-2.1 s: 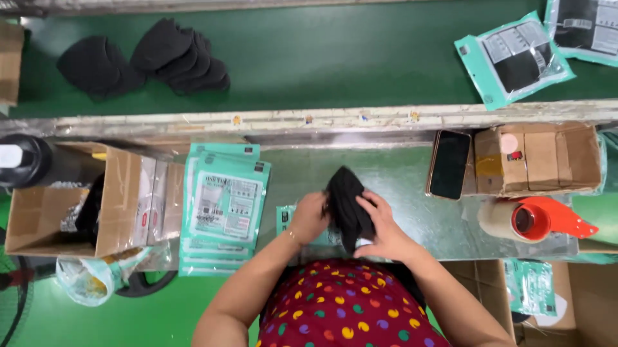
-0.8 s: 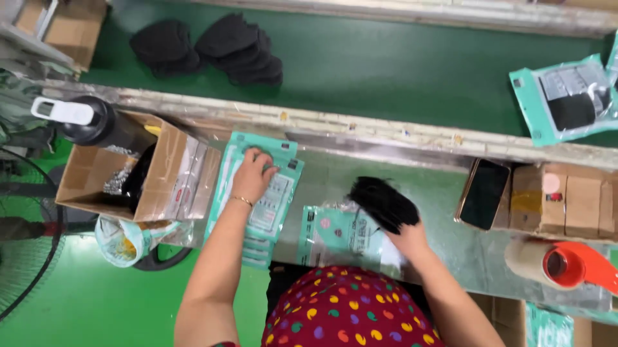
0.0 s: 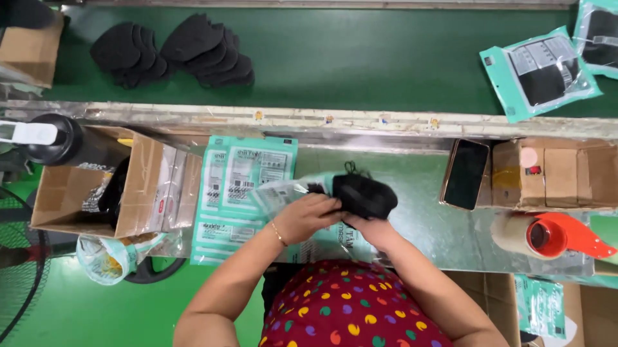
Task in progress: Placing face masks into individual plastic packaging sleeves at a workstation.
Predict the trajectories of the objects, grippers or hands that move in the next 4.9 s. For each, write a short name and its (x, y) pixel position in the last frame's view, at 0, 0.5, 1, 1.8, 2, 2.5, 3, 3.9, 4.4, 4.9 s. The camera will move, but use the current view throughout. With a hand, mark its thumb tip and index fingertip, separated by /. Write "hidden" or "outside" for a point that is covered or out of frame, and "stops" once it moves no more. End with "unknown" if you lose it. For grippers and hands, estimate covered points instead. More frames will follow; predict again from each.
stack of black masks: (365, 196) (338, 213) (329, 234) (571, 111) stops
teal plastic sleeve: (295, 196) (319, 230) (333, 231) (558, 103) stops
teal plastic sleeve: (259, 175) (259, 175) (259, 175) (259, 175) (259, 175) (242, 181) (238, 190) stops
left hand: (328, 221)/(337, 216) (324, 194)/(323, 197) (341, 212)/(337, 207) (245, 191)/(228, 170) (227, 195)/(215, 174) (234, 194)/(216, 174) (280, 203)/(257, 181) (281, 205)/(258, 183) (278, 206)/(259, 182) (277, 196)/(263, 174)
right hand: (349, 216)/(347, 204) (345, 225)/(340, 217) (352, 225)/(353, 204) (408, 187)/(403, 180) (387, 197)/(387, 192) (370, 200)/(372, 197) (371, 206)/(374, 203) stops

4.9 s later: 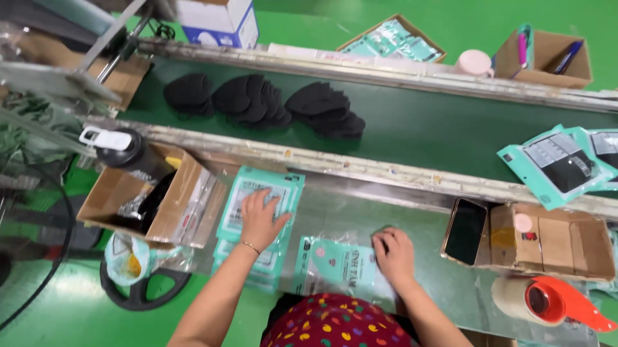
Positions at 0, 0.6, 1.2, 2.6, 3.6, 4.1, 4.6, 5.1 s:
stack of black masks: (324, 110) (343, 140) (342, 228) (380, 223) (362, 214) (331, 215) (315, 222) (326, 218)
teal plastic sleeve: (260, 204) (260, 204) (260, 204) (283, 217) (298, 205) (314, 233) (321, 223) (330, 219)
left hand: (290, 216)/(280, 194) (338, 163)/(349, 151) (332, 246)/(334, 203) (296, 199)/(293, 189) (317, 241)/(324, 236) (320, 211)/(317, 211) (331, 214)/(322, 214) (340, 223)/(334, 222)
right hand: (376, 239)/(378, 235) (378, 224)/(397, 204) (342, 253)/(346, 227) (373, 241)/(370, 227) (355, 234)/(357, 229) (339, 249)/(336, 240) (344, 240)/(346, 231) (343, 230)/(343, 224)

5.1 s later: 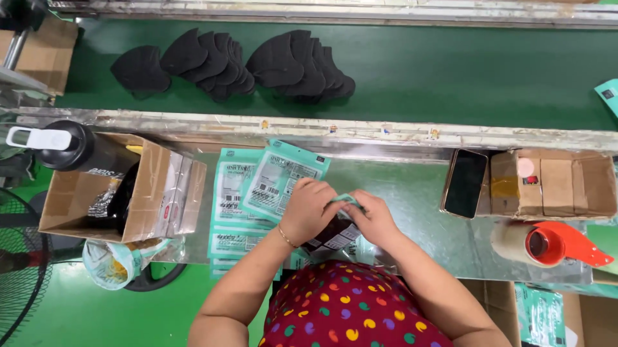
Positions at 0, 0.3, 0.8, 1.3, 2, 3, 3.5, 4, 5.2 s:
stack of black masks: (330, 229) (331, 226) (502, 68) stops
stack of black masks: (299, 67) (299, 67) (299, 67) (299, 67) (299, 59) (357, 219) (362, 201) (359, 194) (321, 228)
teal plastic sleeve: (334, 227) (336, 223) (509, 63) stops
teal plastic sleeve: (283, 180) (283, 180) (281, 187) (239, 193) (231, 181) (231, 181) (235, 192) (280, 185) (327, 228)
left hand: (342, 205)/(334, 204) (337, 201)/(328, 200) (272, 198)/(263, 175) (273, 219)/(258, 191) (317, 90)/(316, 68) (297, 191)/(298, 177) (256, 172)/(251, 167) (324, 215)/(325, 207) (329, 205)/(325, 204)
right hand: (344, 210)/(344, 202) (352, 214)/(355, 212) (426, 184)/(423, 177) (394, 196)/(392, 191) (393, 198)/(396, 188) (357, 217)/(358, 196) (365, 218)/(366, 204) (340, 217)/(341, 207) (346, 216)/(349, 215)

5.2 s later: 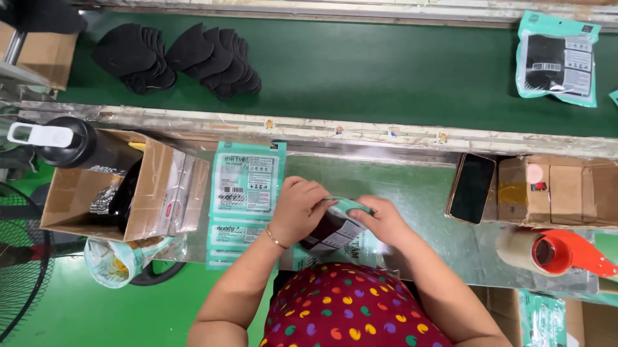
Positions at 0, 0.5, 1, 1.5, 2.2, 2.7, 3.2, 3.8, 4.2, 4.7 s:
stack of black masks: (325, 227) (486, 70) stops
stack of black masks: (213, 61) (213, 61) (387, 192) (352, 213) (361, 210) (367, 189) (348, 207) (325, 243) (318, 238) (320, 229)
teal plastic sleeve: (331, 227) (483, 60) stops
teal plastic sleeve: (247, 181) (247, 181) (247, 181) (247, 181) (242, 191) (292, 183) (319, 226) (326, 247) (324, 237) (326, 227)
left hand: (334, 204)/(330, 203) (291, 109)/(261, 70) (353, 195)/(375, 184) (339, 208)/(338, 179) (256, 159)/(250, 157) (313, 208)/(316, 204) (320, 200)/(315, 195) (346, 209)/(342, 208) (337, 210)/(332, 205) (330, 204)/(326, 200)
right hand: (350, 215)/(352, 213) (418, 186)/(414, 179) (389, 199)/(397, 169) (356, 219)/(359, 191) (368, 217)/(368, 200) (354, 208)/(354, 198) (344, 225)/(341, 208) (334, 242)/(329, 231) (346, 218)/(348, 207) (349, 216)/(354, 215)

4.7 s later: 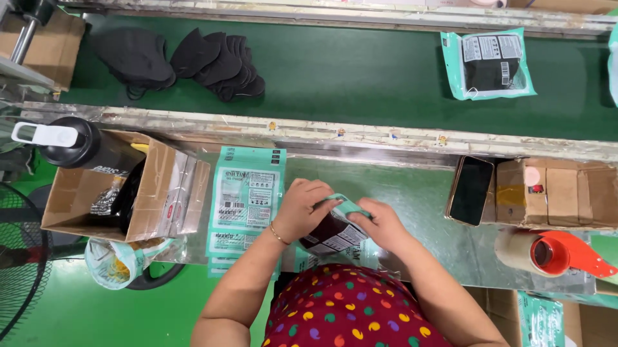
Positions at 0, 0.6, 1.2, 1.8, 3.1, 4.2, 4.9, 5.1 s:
stack of black masks: (326, 227) (541, 97) stops
stack of black masks: (218, 64) (220, 60) (364, 211) (348, 229) (349, 205) (323, 233) (444, 67) (444, 67)
stack of black masks: (140, 64) (140, 64) (140, 64) (140, 64) (140, 64) (140, 64) (224, 68) (230, 68)
teal plastic sleeve: (332, 226) (526, 96) stops
teal plastic sleeve: (246, 196) (246, 196) (246, 196) (246, 196) (313, 219) (327, 228) (440, 59) (440, 59)
left hand: (336, 204)/(332, 200) (251, 96)/(219, 57) (340, 218)/(342, 186) (316, 214)/(326, 192) (320, 200)/(315, 189) (336, 207)/(331, 204) (258, 102)/(224, 68) (242, 91)/(241, 86)
right hand: (352, 218)/(357, 216) (390, 204)/(391, 195) (366, 217)/(369, 184) (360, 224)/(358, 204) (342, 226)/(340, 211) (344, 217)/(343, 213) (385, 203)/(380, 197) (378, 207)/(377, 194)

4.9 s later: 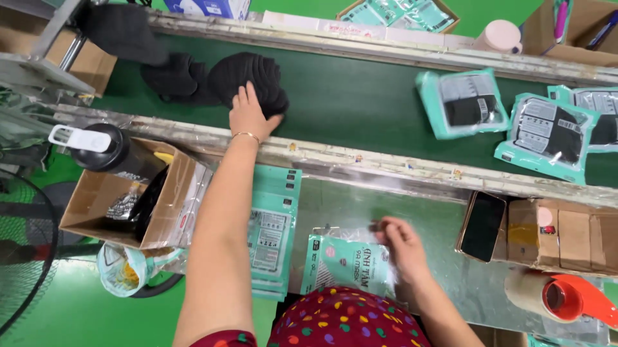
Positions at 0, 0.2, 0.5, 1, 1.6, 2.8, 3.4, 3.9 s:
stack of black masks: (248, 82) (254, 82) (377, 221) (356, 244) (368, 221) (344, 230) (325, 252) (327, 259)
teal plastic sleeve: (269, 237) (269, 237) (269, 237) (269, 237) (256, 230) (320, 253) (330, 248) (334, 255)
left hand: (276, 116)/(247, 82) (262, 105)/(261, 100) (348, 224)/(359, 202) (332, 232)/(344, 203) (270, 204)/(261, 197) (320, 216)/(317, 217) (340, 230)/(333, 225) (340, 235)/(342, 230)
right hand: (393, 227)/(388, 219) (386, 230)/(386, 217) (368, 229)/(375, 199) (357, 244)/(360, 214) (368, 241)/(366, 228) (346, 250)/(345, 237) (353, 244)/(353, 230) (347, 240)/(346, 233)

